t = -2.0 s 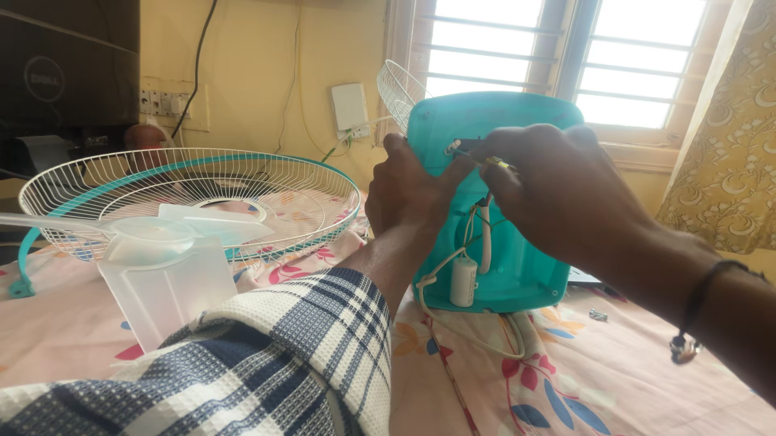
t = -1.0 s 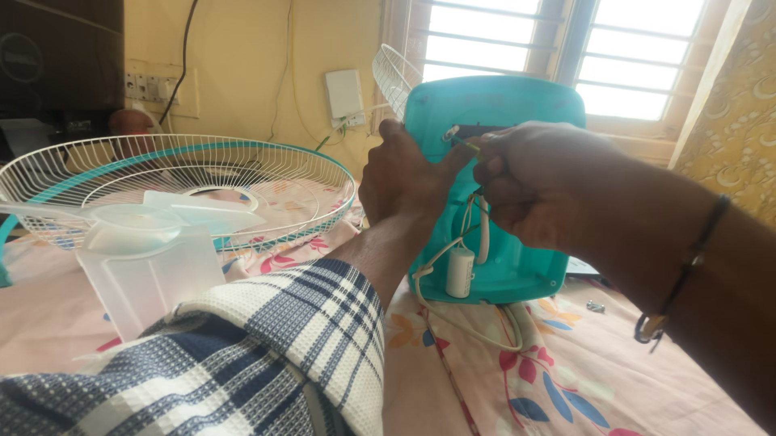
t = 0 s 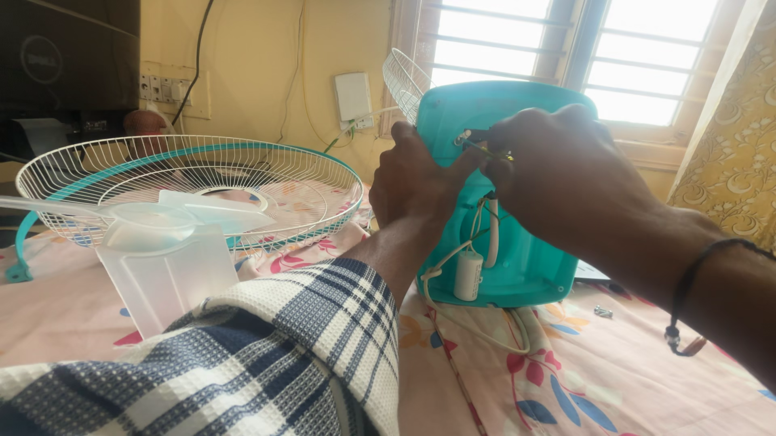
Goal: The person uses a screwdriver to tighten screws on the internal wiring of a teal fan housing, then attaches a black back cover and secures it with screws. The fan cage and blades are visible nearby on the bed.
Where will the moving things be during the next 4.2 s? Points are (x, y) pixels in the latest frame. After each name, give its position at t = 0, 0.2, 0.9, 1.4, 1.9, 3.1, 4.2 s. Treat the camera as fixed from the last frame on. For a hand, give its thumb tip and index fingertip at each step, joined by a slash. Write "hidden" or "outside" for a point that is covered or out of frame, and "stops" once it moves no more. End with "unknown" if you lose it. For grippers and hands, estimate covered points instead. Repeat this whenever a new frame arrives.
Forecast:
yellow screwdriver: (497, 155) (497, 155) (498, 155) (510, 167) (508, 143) (497, 165) (507, 150)
left hand: (486, 154)/(417, 144) (479, 154)/(415, 146) (498, 158)/(420, 154) (493, 151)/(417, 149) (488, 153)/(418, 147) (487, 157)/(414, 148) (482, 157)/(437, 162)
right hand: (467, 159)/(481, 130) (495, 171)/(505, 171) (497, 139)/(493, 158) (495, 136)/(479, 148) (491, 148)/(493, 141) (493, 142)/(471, 142) (482, 156)/(491, 158)

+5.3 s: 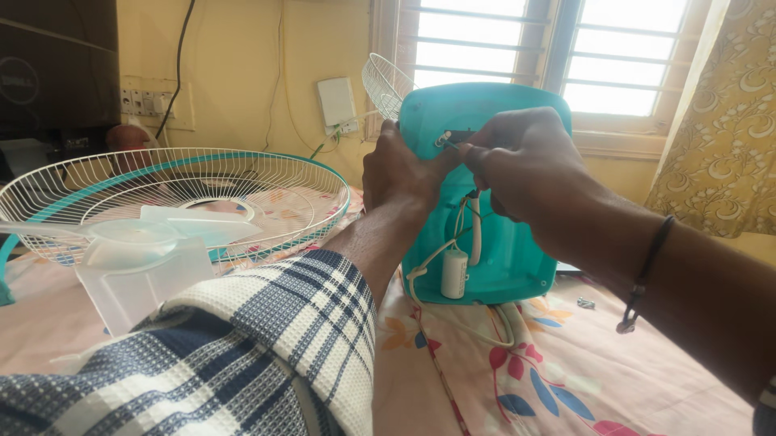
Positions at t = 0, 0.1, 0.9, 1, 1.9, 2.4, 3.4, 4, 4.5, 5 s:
yellow screwdriver: (467, 149) (464, 149) (504, 171) (501, 170) (478, 159) (467, 153) (506, 152) (499, 150) hidden hidden
right hand: (463, 148)/(462, 165) (464, 142)/(462, 160) (479, 154)/(465, 143) (482, 162)/(464, 156) (473, 150)/(471, 155) (474, 142)/(460, 143) (480, 155)/(478, 150) (482, 161)/(478, 142) (485, 157)/(455, 148) (467, 147)/(452, 154)

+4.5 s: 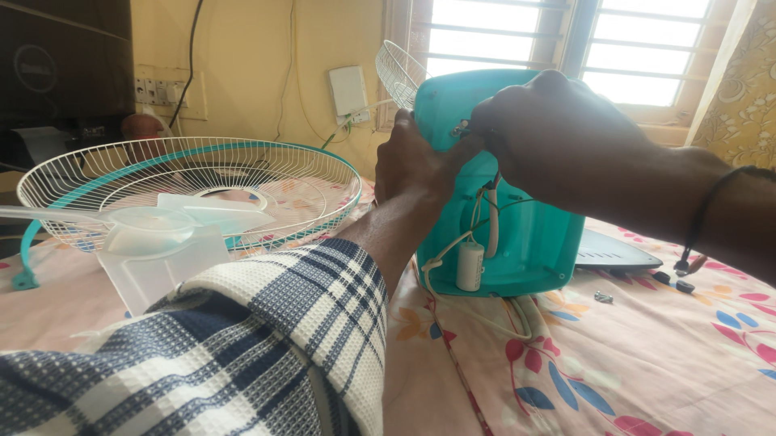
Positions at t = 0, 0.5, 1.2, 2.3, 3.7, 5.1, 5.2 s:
yellow screwdriver: hidden hidden (488, 142) (518, 144) (504, 134) (515, 164) (536, 169)
right hand: (498, 147)/(467, 138) (480, 137)/(464, 144) (506, 127)/(481, 130) (507, 156)/(492, 143) (495, 138)/(479, 138) (518, 145)/(495, 165) (545, 146)/(521, 170)

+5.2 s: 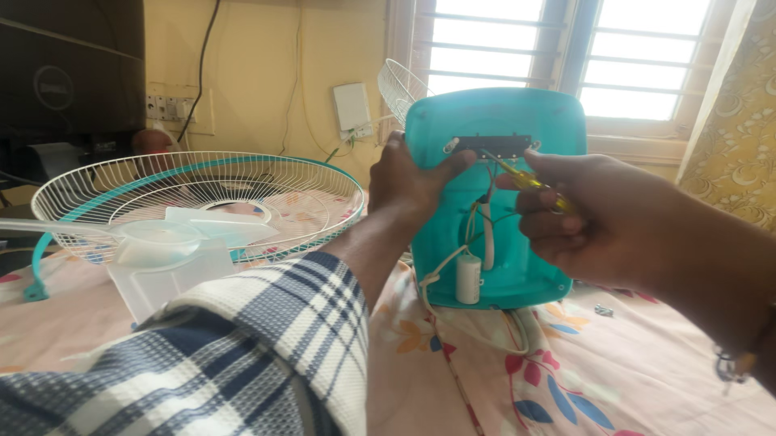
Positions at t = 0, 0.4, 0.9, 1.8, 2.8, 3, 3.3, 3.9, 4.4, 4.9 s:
yellow screwdriver: (531, 184) (665, 227) (646, 292) (602, 324) stops
white cylindrical capacitor: (468, 279) (468, 279) (468, 279) (468, 279) (468, 279) (468, 279) (468, 279) (477, 269) (475, 269) (478, 221)
left hand: (473, 157)/(421, 151) (470, 173)/(425, 163) (432, 217)/(396, 202) (578, 255)/(576, 235) (480, 247)/(478, 236) (479, 245)/(472, 228) (462, 253)/(455, 229) (475, 271)/(463, 261) (489, 281)/(458, 261) (492, 217)/(470, 208)
right hand: (540, 162)/(517, 185) (658, 203)/(629, 219) (629, 266)/(629, 268) (619, 286)/(614, 283) (599, 307)/(598, 307) (596, 306)/(598, 310) (597, 294)/(606, 302) (625, 282)/(611, 289) (617, 278)/(615, 293) (629, 259)/(618, 262)

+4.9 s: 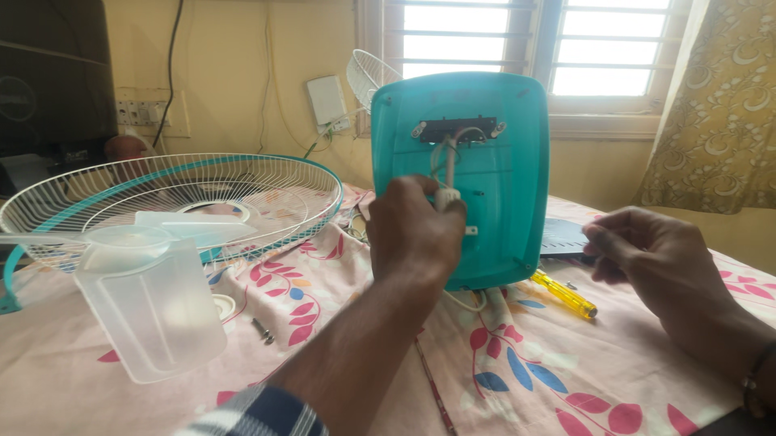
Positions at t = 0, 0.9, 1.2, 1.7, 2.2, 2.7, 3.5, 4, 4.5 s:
white cylindrical capacitor: (449, 203) (456, 198) (466, 197) (462, 194) (457, 189) (464, 188) (468, 180) (468, 175) (468, 197)
left hand: (457, 197)/(436, 191) (464, 200)/(459, 175) (464, 197)/(470, 182) (483, 204)/(471, 169) (481, 187)/(455, 159) (471, 201)/(476, 163) (482, 182)/(461, 146) (490, 176)/(461, 137) (465, 198)/(396, 116)
right hand: (592, 231)/(585, 235) (512, 198)/(507, 206) (514, 178)/(510, 184) (526, 192)/(524, 192) (514, 212)/(501, 212) (515, 179)/(508, 182) (518, 189)/(509, 181) (499, 200)/(490, 202) (501, 199)/(492, 203)

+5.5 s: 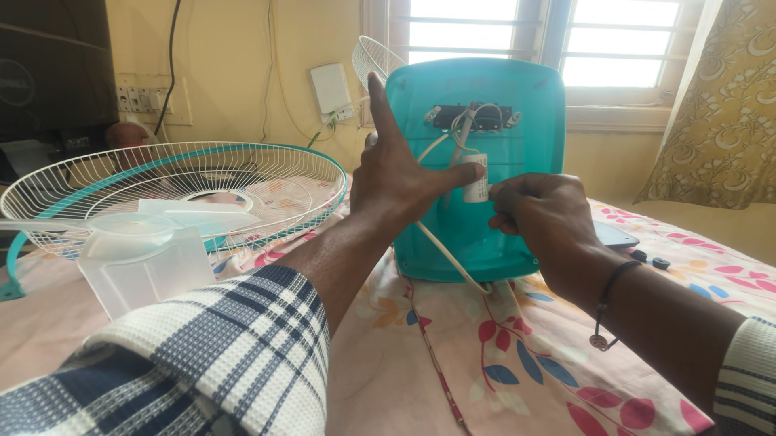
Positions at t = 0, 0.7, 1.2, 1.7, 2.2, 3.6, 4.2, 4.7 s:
left hand: (478, 174)/(365, 76) (489, 185)/(379, 72) (483, 176)/(374, 77) (481, 174)/(371, 77) (478, 172)/(371, 79) (478, 179)/(372, 83) (485, 179)/(406, 75) (494, 173)/(460, 142)

